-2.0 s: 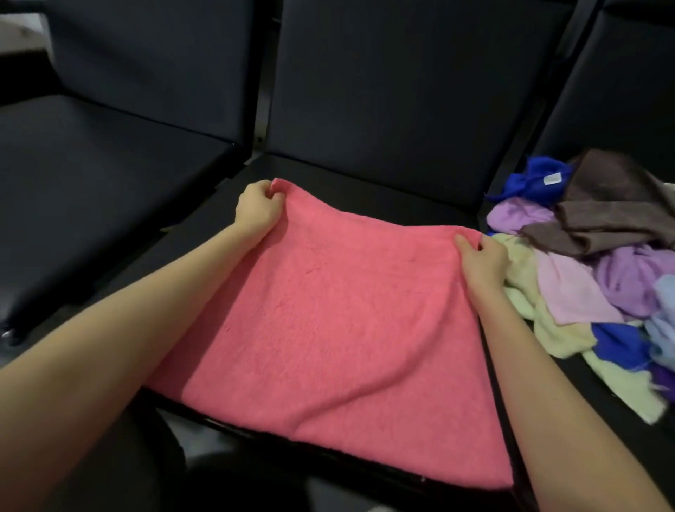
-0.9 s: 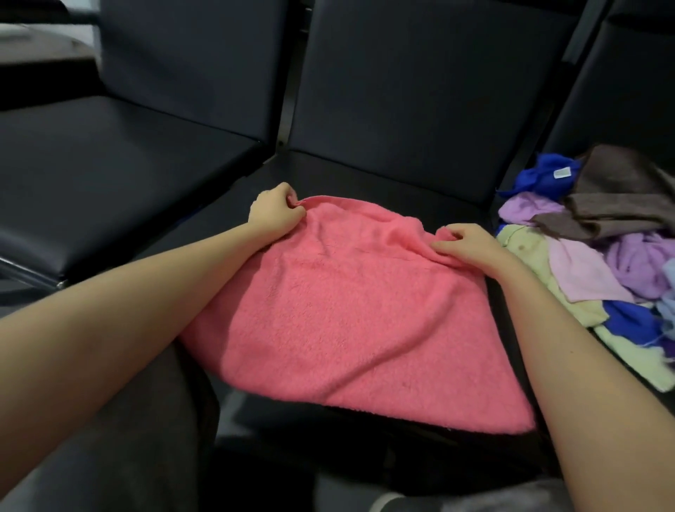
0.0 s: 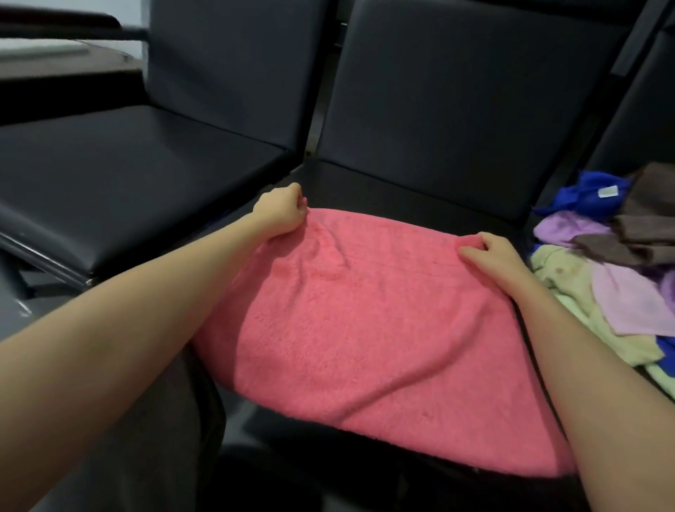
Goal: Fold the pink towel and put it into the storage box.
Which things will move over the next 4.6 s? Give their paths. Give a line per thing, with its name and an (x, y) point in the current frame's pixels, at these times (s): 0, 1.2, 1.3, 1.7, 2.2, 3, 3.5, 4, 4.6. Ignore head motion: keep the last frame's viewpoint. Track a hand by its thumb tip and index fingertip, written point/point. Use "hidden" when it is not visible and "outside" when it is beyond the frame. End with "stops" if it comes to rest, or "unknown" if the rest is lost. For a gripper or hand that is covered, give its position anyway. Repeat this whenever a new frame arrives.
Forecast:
pink towel: (380, 336) (376, 328) (373, 324) (375, 316) (376, 317) (459, 113) (409, 246) (413, 258) (402, 258)
left hand: (303, 196)/(293, 200) (304, 198)/(298, 203) (305, 198)/(298, 204) (302, 188)/(299, 186) (305, 179)/(301, 186) (304, 73)/(314, 60) (300, 163)/(308, 160) (395, 263)/(402, 245) (436, 260)/(418, 259)
right hand: (461, 250)/(458, 247) (480, 228)/(481, 237) (486, 224)/(487, 238) (530, 221)/(530, 218) (536, 216)/(540, 215) (636, 137)/(630, 136) (563, 237)/(555, 238) (482, 266)/(477, 250) (457, 282)/(466, 264)

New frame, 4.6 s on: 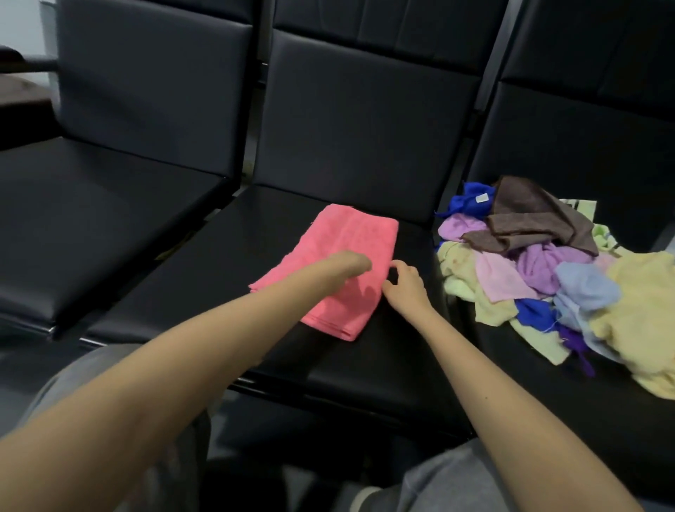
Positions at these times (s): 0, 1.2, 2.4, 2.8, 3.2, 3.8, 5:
pink towel: (337, 269) (346, 285) (347, 281) (346, 277) (347, 291) (476, 309) outside
left hand: (363, 268)/(350, 268) (295, 300)/(296, 300) (329, 262)/(317, 263) (311, 259)/(298, 255) (336, 267)/(317, 267) (455, 281)/(442, 278) outside
right hand: (382, 282)/(387, 266) (379, 345)/(383, 342) (387, 282)/(384, 280) (385, 278)/(391, 269) (364, 268)/(368, 278) (514, 298)/(507, 295) outside

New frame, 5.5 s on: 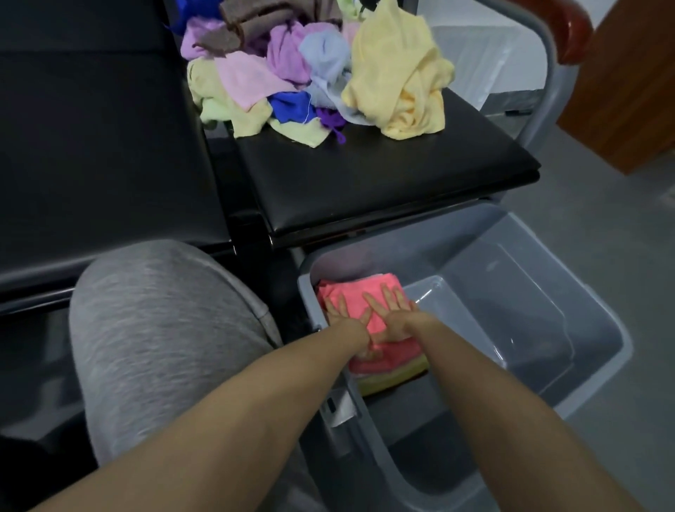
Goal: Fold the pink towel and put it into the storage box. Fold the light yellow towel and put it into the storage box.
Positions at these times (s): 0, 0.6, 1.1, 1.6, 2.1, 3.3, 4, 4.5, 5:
pink towel: (369, 317) (367, 289) stops
light yellow towel: (218, 95) (218, 95) (218, 95) (218, 95) (218, 95) (218, 95) (232, 79) (230, 65) (227, 46)
left hand: (379, 354)/(369, 302) (400, 250)/(386, 242) (307, 125)/(305, 113) (297, 133)/(294, 107) (333, 117)/(338, 123) (301, 70)/(308, 69) (228, 56)/(230, 50) unknown
right hand: (368, 339)/(368, 291) (392, 235)/(387, 238) (326, 121)/(322, 112) (339, 119)/(333, 123) (345, 108)/(346, 117) (290, 98)/(303, 39) (284, 111)/(281, 77) unknown

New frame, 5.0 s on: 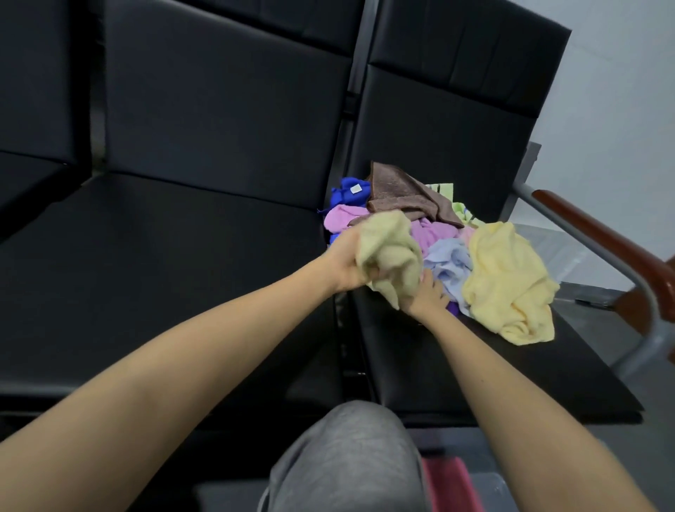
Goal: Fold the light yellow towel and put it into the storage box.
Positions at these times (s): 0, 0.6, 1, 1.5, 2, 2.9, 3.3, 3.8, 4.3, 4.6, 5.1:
light yellow towel: (390, 257) (286, 270) (246, 278) (230, 243) (199, 211) (165, 315) (168, 315) (168, 290) (158, 294) (168, 287) (163, 291)
left hand: (385, 225)/(400, 232) (320, 222)/(323, 236) (259, 219)/(265, 227) (154, 168)/(165, 179) (86, 173)/(95, 176) (68, 293)/(63, 311) (141, 273)/(162, 247) (173, 269)/(163, 254) (120, 325)/(161, 286) (146, 290)/(135, 305) (120, 267)/(117, 280)
right hand: (399, 294)/(419, 269) (301, 227)/(296, 209) (250, 239)/(228, 197) (285, 209)/(289, 206) (274, 210)/(277, 206) (243, 270)/(236, 272) (234, 269)/(241, 248) (212, 298)/(195, 270) (190, 316)/(188, 298) (207, 279)/(196, 294) (214, 272)/(215, 287)

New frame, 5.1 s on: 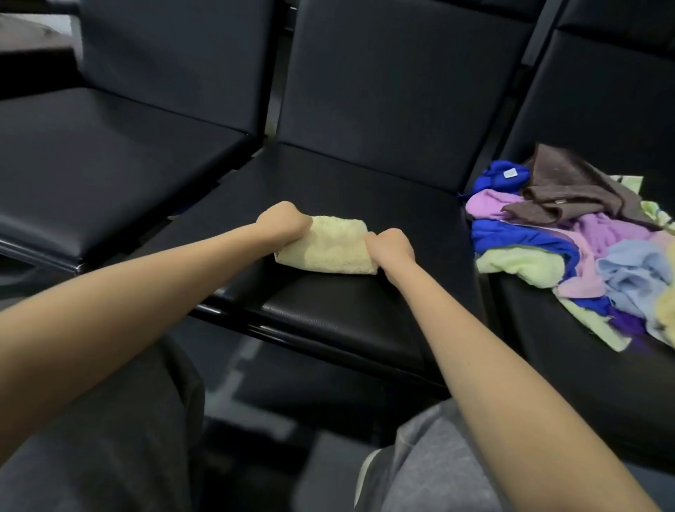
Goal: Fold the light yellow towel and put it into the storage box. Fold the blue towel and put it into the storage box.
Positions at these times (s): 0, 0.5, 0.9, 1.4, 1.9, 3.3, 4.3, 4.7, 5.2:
light yellow towel: (327, 245) (324, 249) (344, 252) (544, 297) outside (596, 486) stops
blue towel: (523, 238) (523, 238) (523, 238) (523, 238) (523, 238) (523, 238) (523, 238) (543, 244) (536, 210)
light green towel: (523, 265) (523, 265) (523, 265) (523, 265) (523, 265) (574, 261) (578, 295) (555, 296) (555, 296)
left hand: (300, 218)/(298, 229) (301, 239)/(272, 216) (335, 240)/(336, 230) (520, 265)/(504, 231) outside (563, 250)/(563, 258) (560, 307)/(562, 305) (524, 262)/(519, 237) (493, 179)/(507, 171)
right hand: (371, 236)/(371, 249) (342, 252)/(362, 237) (363, 244)/(366, 242) (562, 290)/(555, 280) outside (583, 248)/(567, 252) (546, 257)/(572, 241) (534, 256)/(557, 248) (560, 275)/(589, 246)

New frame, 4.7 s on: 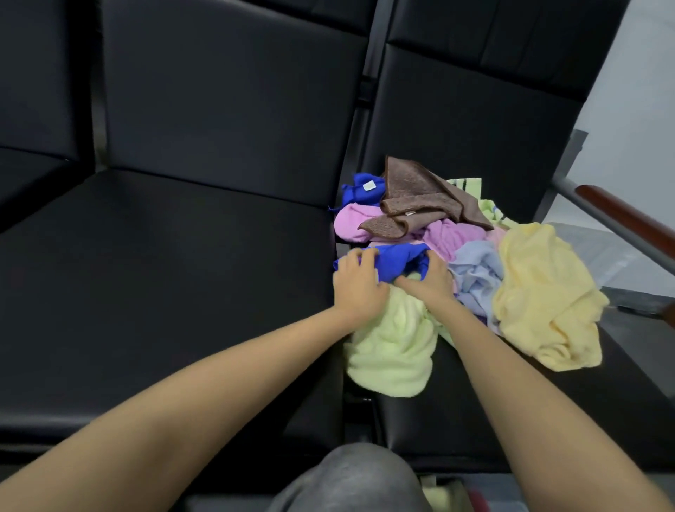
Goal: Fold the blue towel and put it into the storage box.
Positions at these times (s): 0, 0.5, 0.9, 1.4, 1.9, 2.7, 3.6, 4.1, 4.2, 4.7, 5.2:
blue towel: (392, 261) (372, 233) (315, 260) (259, 261) (169, 256) (194, 176) (137, 323) (152, 294) (150, 293) (151, 277) (155, 278)
left hand: (380, 281)/(374, 255) (331, 203)/(338, 196) (301, 201)/(307, 202) (216, 166)/(220, 173) (74, 171)/(130, 171) (46, 71)/(47, 42) (13, 327)/(36, 305) (3, 261)/(29, 246) (3, 254)/(22, 235) (16, 235)/outside (50, 248)/(14, 233)
right hand: (388, 273)/(415, 257) (417, 285)/(439, 253) (409, 280)/(428, 263) (241, 208)/(248, 204) (242, 238)/(241, 235) (303, 127)/(292, 117) (277, 362)/(266, 351) (249, 254)/(248, 249) (248, 274)/(248, 261) (263, 234)/(295, 219) (234, 252)/(235, 254)

